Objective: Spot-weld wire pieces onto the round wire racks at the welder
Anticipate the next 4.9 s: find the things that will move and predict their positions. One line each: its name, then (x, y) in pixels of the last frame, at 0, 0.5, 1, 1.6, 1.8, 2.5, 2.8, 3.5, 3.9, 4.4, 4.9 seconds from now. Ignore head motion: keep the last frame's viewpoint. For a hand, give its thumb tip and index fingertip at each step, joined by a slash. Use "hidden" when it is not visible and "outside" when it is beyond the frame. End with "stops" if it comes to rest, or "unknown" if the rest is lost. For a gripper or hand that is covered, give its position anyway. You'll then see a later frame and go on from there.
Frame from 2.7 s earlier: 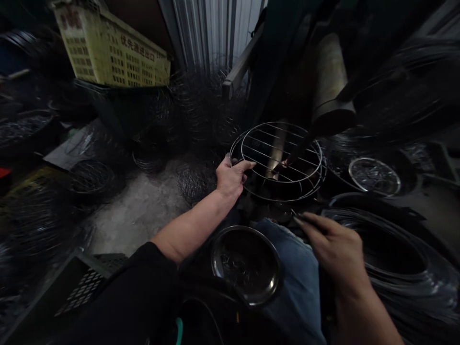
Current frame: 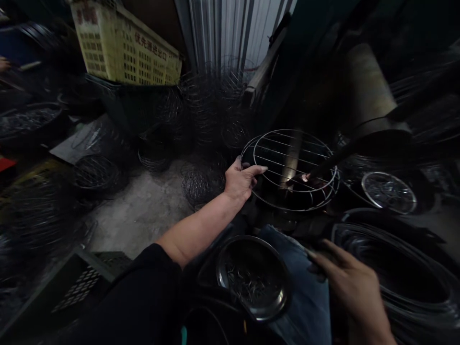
round wire rack: (290, 168) (298, 169) (297, 159) (297, 158) (296, 159) (294, 159) (278, 169) (291, 172) (291, 165) (291, 160) (293, 158)
short wire piece: (305, 249) (297, 198) (297, 188) (298, 186) (298, 186) hidden hidden hidden hidden hidden hidden
short wire piece: hidden hidden hidden hidden hidden hidden hidden (311, 265) (295, 193) (296, 189) (297, 188)
left hand: (270, 168)/(252, 162) (276, 172)/(256, 165) (277, 164)/(258, 157) (274, 160)/(258, 154) (273, 158)/(258, 152) (262, 144)/(252, 141) (249, 166)/(237, 164) (262, 174)/(246, 169) (265, 170)/(249, 163) (268, 162)/(253, 155) (268, 159)/(254, 154)
right hand: (306, 249)/(310, 244) (305, 205)/(299, 201) (300, 193)/(301, 194) (301, 190)/(302, 191) (301, 189)/(302, 190) (248, 269)/(241, 267) (245, 277)/(240, 280) (310, 264)/(315, 261) (297, 199)/(293, 195) (298, 193)/(301, 194) (299, 193)/(302, 193)

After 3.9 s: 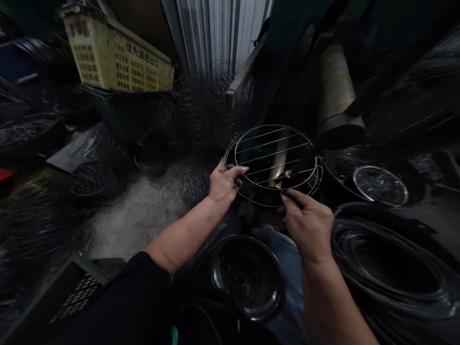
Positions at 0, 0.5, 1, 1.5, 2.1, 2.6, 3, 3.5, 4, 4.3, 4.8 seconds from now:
short wire piece: hidden hidden hidden hidden hidden hidden hidden hidden hidden (301, 213) (283, 187)
left hand: (250, 168)/(235, 163) (252, 161)/(239, 155) (253, 158)/(241, 154) (254, 156)/(241, 154) (256, 153)/(243, 152) (246, 136)/(238, 137) (247, 160)/(234, 157) (249, 165)/(234, 164) (247, 165)/(235, 163) (252, 168)/(239, 164) (247, 162)/(236, 158)
right hand: (282, 195)/(279, 191) (282, 189)/(287, 190) (283, 189)/(287, 190) (285, 186)/(289, 186) (288, 185)/(288, 186) (250, 284)/(243, 286) (257, 271)/(249, 273) (310, 282)/(318, 279) (311, 277)/(316, 272) (302, 221)/(308, 215) (282, 190)/(286, 190)

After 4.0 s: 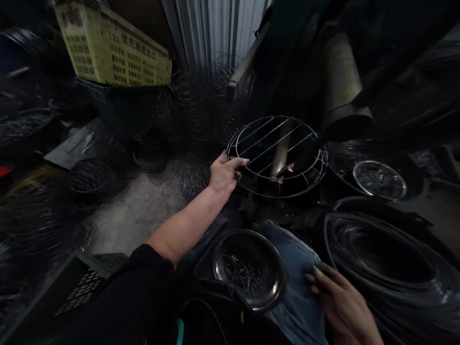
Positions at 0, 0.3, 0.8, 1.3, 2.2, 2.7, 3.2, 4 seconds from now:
short wire piece: hidden (303, 206) (285, 181) (286, 179) hidden hidden hidden hidden
left hand: (249, 159)/(237, 156) (255, 162)/(241, 157) (249, 155)/(237, 151) (253, 152)/(243, 145) (255, 149)/(241, 148) (247, 143)/(238, 137) (251, 164)/(237, 157) (253, 156)/(239, 151)
right hand: (312, 268)/(316, 263) (304, 214)/(310, 208) (285, 184)/(288, 183) (285, 183)/(291, 182) (288, 178)/(291, 177) (245, 279)/(237, 281) (271, 239)/(269, 232) (284, 183)/(283, 181)

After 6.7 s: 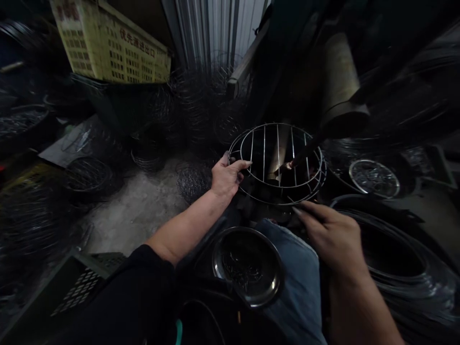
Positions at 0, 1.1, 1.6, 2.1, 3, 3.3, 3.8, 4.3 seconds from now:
round wire rack: (277, 162) (277, 148) (276, 150) (276, 152) (276, 155) (274, 160) (272, 156) (272, 157)
short wire piece: (292, 201) (285, 175) (287, 173) hidden hidden hidden hidden hidden
left hand: (253, 162)/(238, 158) (252, 147)/(240, 144) (251, 146)/(239, 144) unknown
right hand: (298, 209)/(296, 204) (286, 178)/(289, 179) (287, 175)/(289, 177) (279, 205)/(280, 200) (238, 261)/(227, 258) (280, 203)/(279, 200) (281, 184)/(283, 182) (282, 183)/(284, 185)

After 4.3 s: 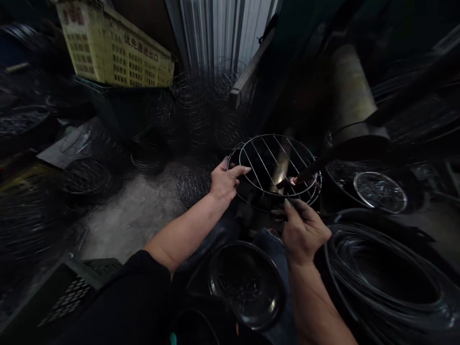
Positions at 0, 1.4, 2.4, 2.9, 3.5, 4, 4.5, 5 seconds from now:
round wire rack: (275, 171) (283, 163) (284, 167) (279, 168) (274, 170) (278, 174) (280, 167) (284, 164)
left hand: (251, 168)/(237, 163) (255, 160)/(244, 155) (254, 159)/(241, 152) unknown
right hand: (285, 199)/(287, 200) (294, 189)/(293, 191) (290, 196)/(288, 194) (278, 231)/(277, 222) (247, 289)/(239, 287) (294, 203)/(291, 199) (290, 197)/(293, 196) (292, 194)/(296, 194)

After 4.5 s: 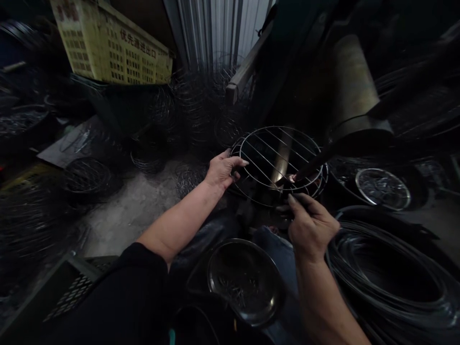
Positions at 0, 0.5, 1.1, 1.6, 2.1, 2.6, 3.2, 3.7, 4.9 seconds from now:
round wire rack: (279, 164) (283, 161) (287, 160) (286, 161) (286, 161) (277, 164) (270, 176) (270, 173) (274, 175)
left hand: (247, 162)/(240, 153) (249, 158)/(240, 152) (252, 152)/(241, 144) (253, 152)/(242, 143) (258, 135)/(252, 134) (239, 153)/(227, 150) (243, 171)/(231, 165) (243, 171)/(231, 164) (243, 173)/(232, 168)
right hand: (288, 194)/(292, 193) (291, 192)/(295, 191) (287, 193)/(291, 191) (285, 192)/(290, 193) (285, 194)/(293, 193) (302, 218)/(310, 208) (232, 275)/(227, 273) (307, 281)/(313, 276) (280, 286)/(290, 274)

